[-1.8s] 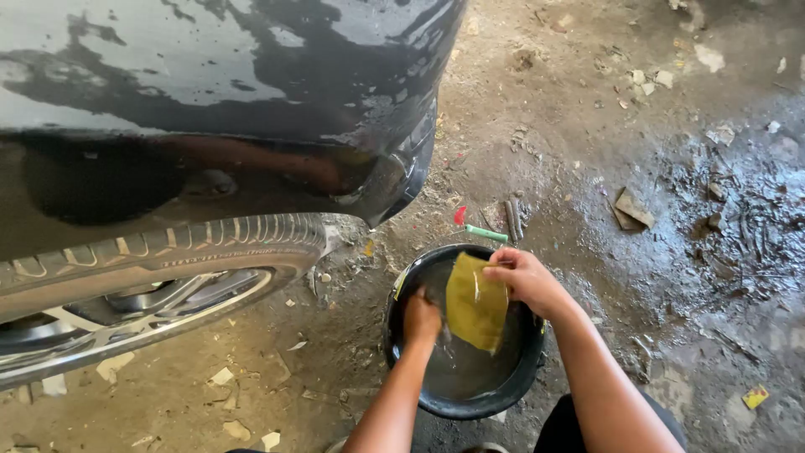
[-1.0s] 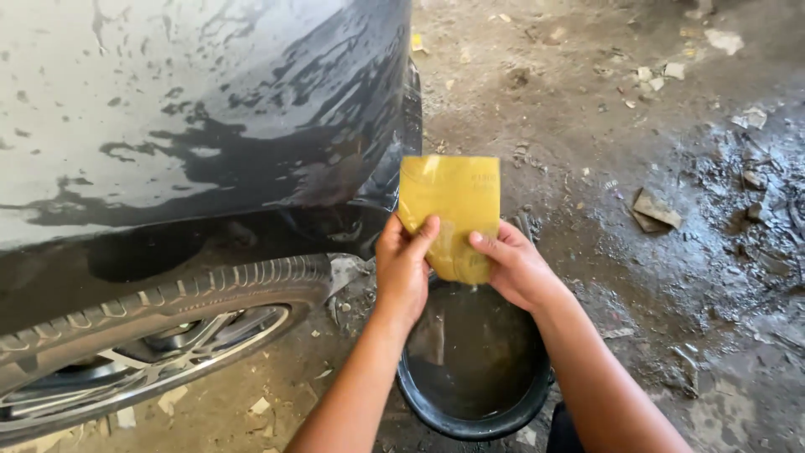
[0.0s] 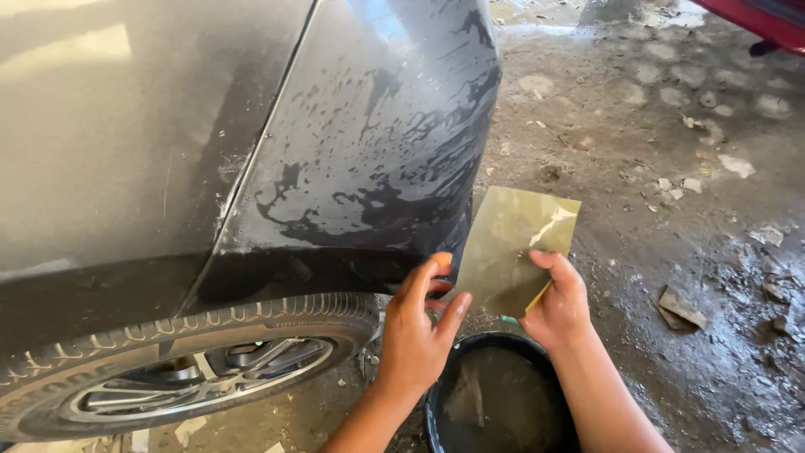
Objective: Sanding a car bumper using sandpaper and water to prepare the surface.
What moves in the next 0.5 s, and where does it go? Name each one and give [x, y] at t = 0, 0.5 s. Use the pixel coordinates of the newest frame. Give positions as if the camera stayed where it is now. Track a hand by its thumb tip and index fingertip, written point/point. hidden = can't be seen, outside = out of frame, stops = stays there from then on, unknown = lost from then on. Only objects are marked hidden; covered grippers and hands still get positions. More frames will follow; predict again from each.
yellow and gray sandpaper sheet: [516, 249] [522, 145]
left hand: [467, 300]/[448, 260] [396, 258]/[413, 247]
right hand: [539, 258]/[519, 246] [498, 186]/[539, 129]

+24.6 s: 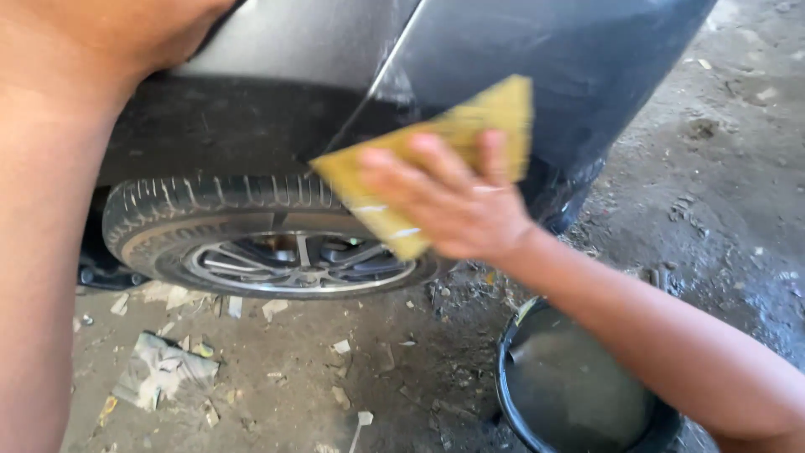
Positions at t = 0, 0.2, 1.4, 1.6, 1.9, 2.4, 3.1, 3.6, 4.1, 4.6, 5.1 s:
yellow and gray sandpaper sheet: [425, 164] [541, 215] [463, 325] [460, 314] [457, 322] [451, 331] [451, 335] [442, 308] [545, 346] [539, 257] [447, 120]
right hand: [407, 192]/[372, 170] [527, 254]/[510, 216] [466, 305]/[467, 302] [471, 307]/[475, 299] [473, 300]/[476, 299] [471, 299]/[472, 309] [458, 329]/[454, 314] [477, 323]/[465, 295] [556, 359]/[543, 343] [543, 284]/[526, 250] [433, 140]/[410, 126]

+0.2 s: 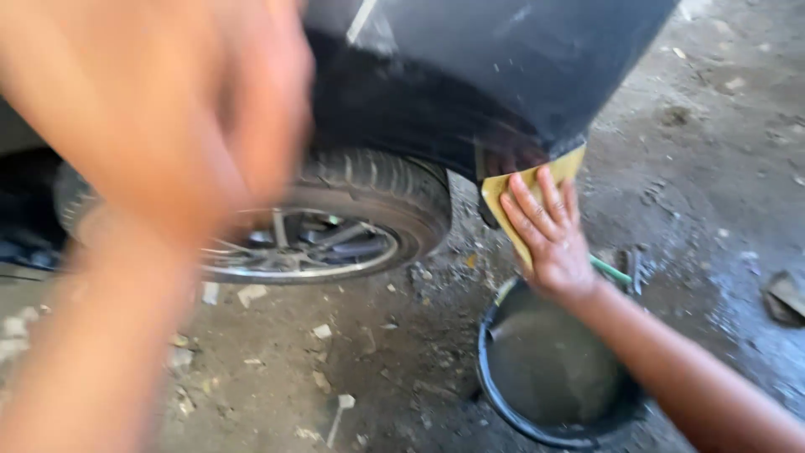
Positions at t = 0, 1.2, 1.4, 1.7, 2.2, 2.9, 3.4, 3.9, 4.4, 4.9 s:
yellow and gray sandpaper sheet: [528, 195] [450, 307] [447, 297] [444, 304] [438, 313] [438, 317] [429, 291] [528, 332] [525, 236] [437, 96]
left hand: [248, 86]/[176, 17] [442, 321]/[432, 280] [439, 316]/[419, 276] [429, 313]/[415, 271] [419, 301]/[403, 266] [424, 310]/[404, 269] [412, 302]/[401, 272] [427, 313]/[421, 289] [395, 289]/[387, 268] [378, 281]/[371, 262]
right hand: [514, 234]/[498, 196] [453, 288]/[454, 285] [458, 289]/[462, 282] [460, 282]/[463, 282] [458, 281]/[459, 292] [446, 311]/[441, 297] [464, 304]/[452, 278] [539, 344]/[527, 329] [530, 264]/[513, 229] [423, 117]/[399, 101]

